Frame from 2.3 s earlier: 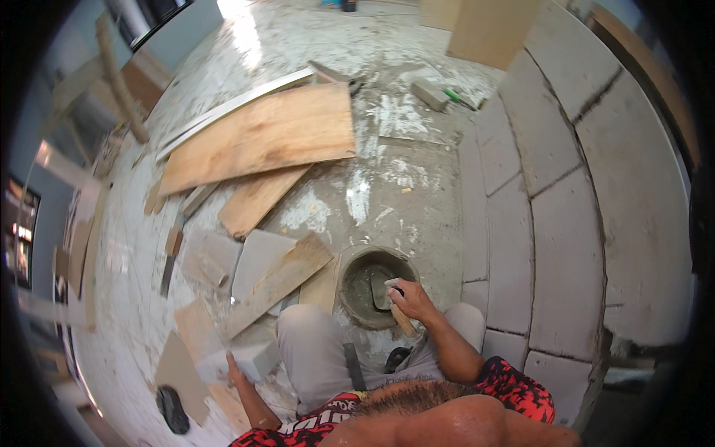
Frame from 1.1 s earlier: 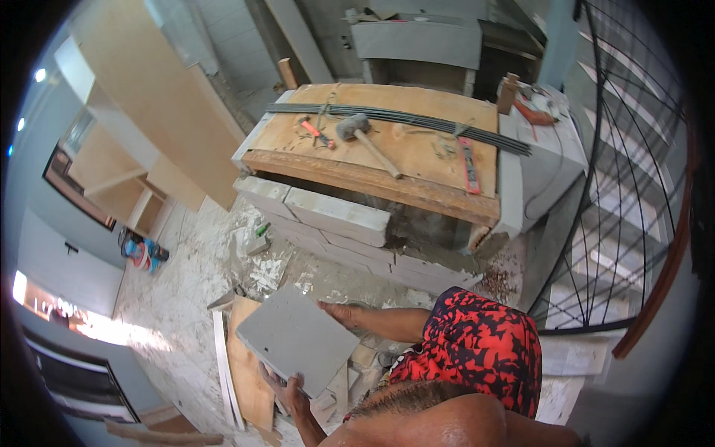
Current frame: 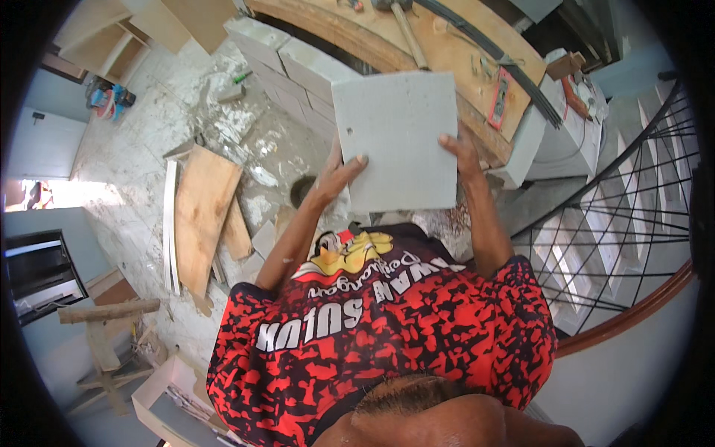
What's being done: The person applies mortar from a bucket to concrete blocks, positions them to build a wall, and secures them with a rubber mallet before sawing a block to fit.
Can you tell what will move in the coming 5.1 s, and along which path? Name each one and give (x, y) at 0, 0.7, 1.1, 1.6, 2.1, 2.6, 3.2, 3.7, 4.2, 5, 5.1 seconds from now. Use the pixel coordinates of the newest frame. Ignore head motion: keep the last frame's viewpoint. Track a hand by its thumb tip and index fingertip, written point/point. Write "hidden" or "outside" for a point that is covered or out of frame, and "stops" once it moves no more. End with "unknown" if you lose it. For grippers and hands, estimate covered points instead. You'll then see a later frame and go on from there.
square gray concrete block: (397, 142) (434, 157) (423, 152) (409, 140) (406, 138) (406, 134) (416, 143) (423, 146) (427, 147) (426, 145) (431, 150)
rubber mallet: (404, 25) (404, 25) (404, 25) (404, 25) (404, 25) (404, 25) (404, 25) (412, 43) (398, 190) (391, 162) (409, 146)
left hand: (364, 158)/(346, 130) (335, 207)/(328, 193) (287, 262)/(288, 263) (304, 256)/(301, 255) (302, 255)/(301, 253) (332, 180)/(326, 173) (396, 125)/(400, 109) (398, 138)/(404, 111) (390, 129)/(410, 109) (383, 132)/(406, 106) (381, 129)/(403, 103)
right hand: (443, 138)/(439, 114) (444, 165)/(463, 127) (428, 163)/(438, 126) (414, 148)/(422, 113) (412, 147)/(419, 113) (407, 149)/(415, 115) (412, 110)/(421, 87) (410, 55)/(417, 52) (412, 220)/(421, 210) (402, 194)/(408, 193) (411, 182)/(415, 184)

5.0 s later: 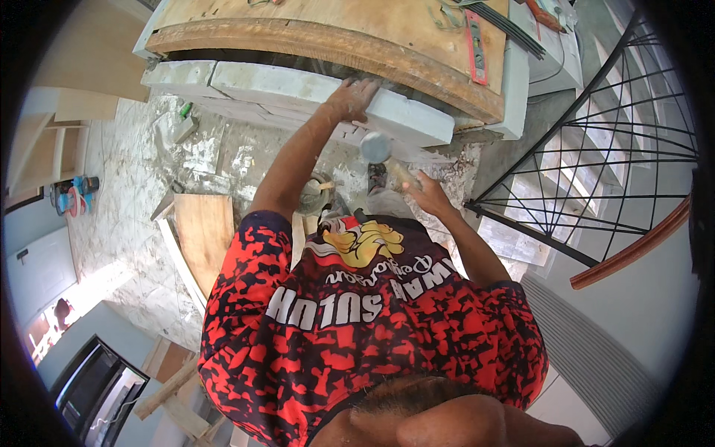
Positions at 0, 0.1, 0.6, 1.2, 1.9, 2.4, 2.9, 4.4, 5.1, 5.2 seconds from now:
square gray concrete block: (411, 118) (419, 122) (400, 114) (406, 115) (404, 117) (398, 116) (409, 115) (399, 106) stops
rubber mallet: (388, 160) (404, 143) (404, 98) (410, 106) (464, 130) (427, 120) (518, 186) (466, 136) (456, 135) (449, 131)
left hand: (362, 119)/(376, 83) (359, 117)/(371, 82) (358, 116)/(365, 78) (360, 116)/(366, 81) (355, 116)/(362, 82) (353, 117)/(362, 81) (399, 135)/(418, 102) (343, 124)/(357, 90) (342, 121)/(339, 83) (335, 124)/(316, 101)
right hand: (407, 182)/(411, 175) (415, 172)/(418, 169) (414, 134)/(417, 122) (417, 136)/(422, 131) (462, 160)/(464, 156) (434, 149)/(436, 144) (497, 201)/(484, 199) (458, 171)/(462, 161) (453, 168)/(453, 158) (449, 165)/(447, 155)

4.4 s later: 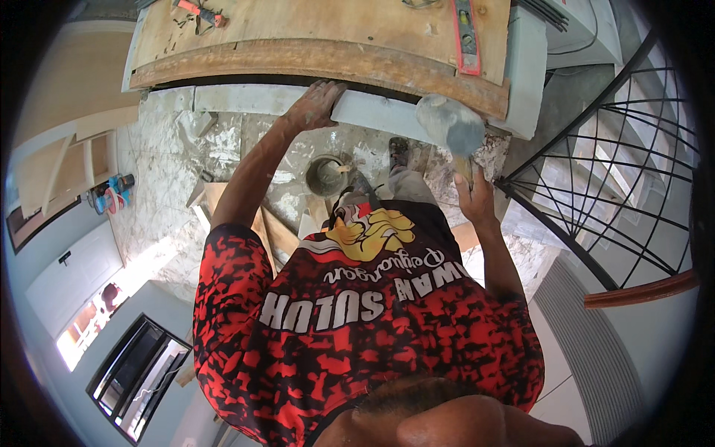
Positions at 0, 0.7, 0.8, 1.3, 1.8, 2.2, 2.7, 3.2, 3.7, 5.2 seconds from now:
square gray concrete block: (380, 115) (380, 115) (380, 115) (383, 118) (361, 111) (368, 115) (359, 113) (393, 122) (394, 122) (407, 123)
rubber mallet: (458, 145) (442, 146) (432, 143) (393, 131) (398, 135) (408, 151) (395, 138) (472, 183) (466, 171) (482, 173)
left hand: (334, 124)/(344, 86) (328, 124)/(317, 86) (320, 130)/(298, 107) (343, 119)/(350, 119) (348, 123)/(350, 118) (349, 128)/(352, 124) (347, 125)/(351, 124) (348, 129)/(351, 124) (346, 132)/(349, 125) (392, 137)/(409, 115)
right hand: (455, 178)/(464, 164) (448, 177)/(452, 160) (441, 174)/(445, 158) (406, 165)/(416, 150) (399, 164)/(411, 148) (403, 180)/(413, 168) (394, 170)/(403, 160) (463, 211)/(450, 211) (467, 198)/(447, 196) (479, 194)/(462, 189)

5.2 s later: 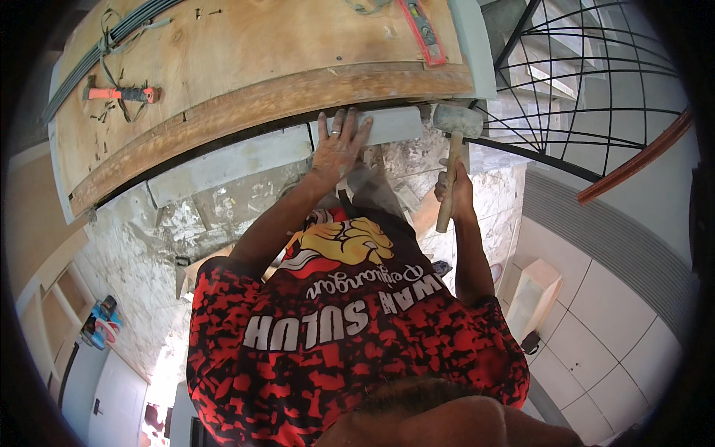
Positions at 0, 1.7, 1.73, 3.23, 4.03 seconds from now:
square gray concrete block: (371, 127) (361, 135) (363, 135) (362, 139) (395, 128)
rubber mallet: (456, 143) (385, 137) (377, 136) (316, 37) (316, 37)
left hand: (360, 146)/(369, 119) (299, 114)/(297, 116) (297, 116)/(297, 119) (319, 132)/(299, 115) (312, 167)/(301, 146)
right hand: (458, 161)/(441, 163) (397, 166)/(390, 149) (389, 164)/(383, 146) (370, 138)/(363, 124) (403, 258)/(401, 254)

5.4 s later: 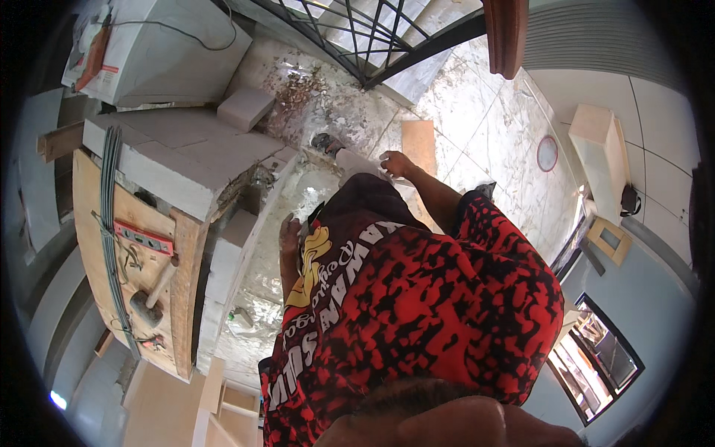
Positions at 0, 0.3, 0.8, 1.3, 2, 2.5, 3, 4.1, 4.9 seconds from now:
left hand: (297, 221)/(294, 213) (300, 232)/(297, 227) (308, 234)/(306, 228) (330, 246)/(324, 243) (333, 270)/(332, 270) (367, 242)/(371, 240) (340, 304)/(339, 299) (295, 363)/(293, 361) (222, 371)/(223, 367)
right hand: (382, 169)/(376, 163) (381, 173)/(383, 170) (365, 153)/(370, 150) (346, 165)/(347, 160) (282, 188)/(277, 182) (268, 272)/(263, 268) (256, 331)/(250, 329) (238, 300)/(249, 293) (195, 295)/(202, 294)

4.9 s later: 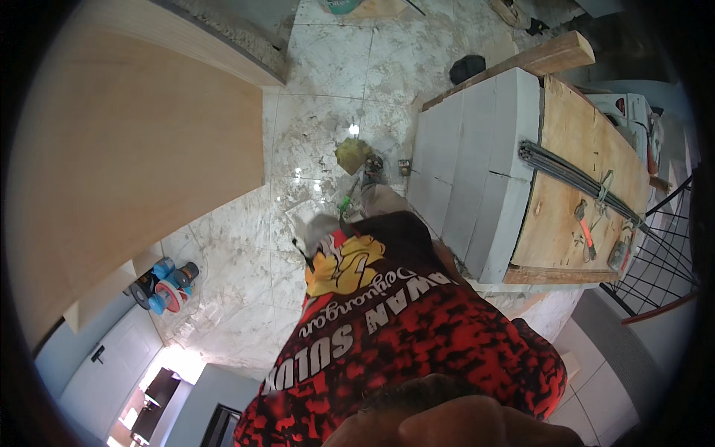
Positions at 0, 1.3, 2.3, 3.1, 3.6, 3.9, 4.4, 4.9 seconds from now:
beige cloth tool sack: (508, 11) (508, 11) (508, 11) (508, 11) (508, 11) outside stops
left hand: (327, 272)/(330, 270) (332, 22)/(334, 23) outside outside outside outside outside outside
right hand: (427, 241)/(425, 243) (413, 103)/(415, 107) (458, 43)/(454, 48) (502, 10)/(502, 13) (527, 33)/(526, 35) (548, 35)/(551, 35) (545, 20)/(549, 19) outside

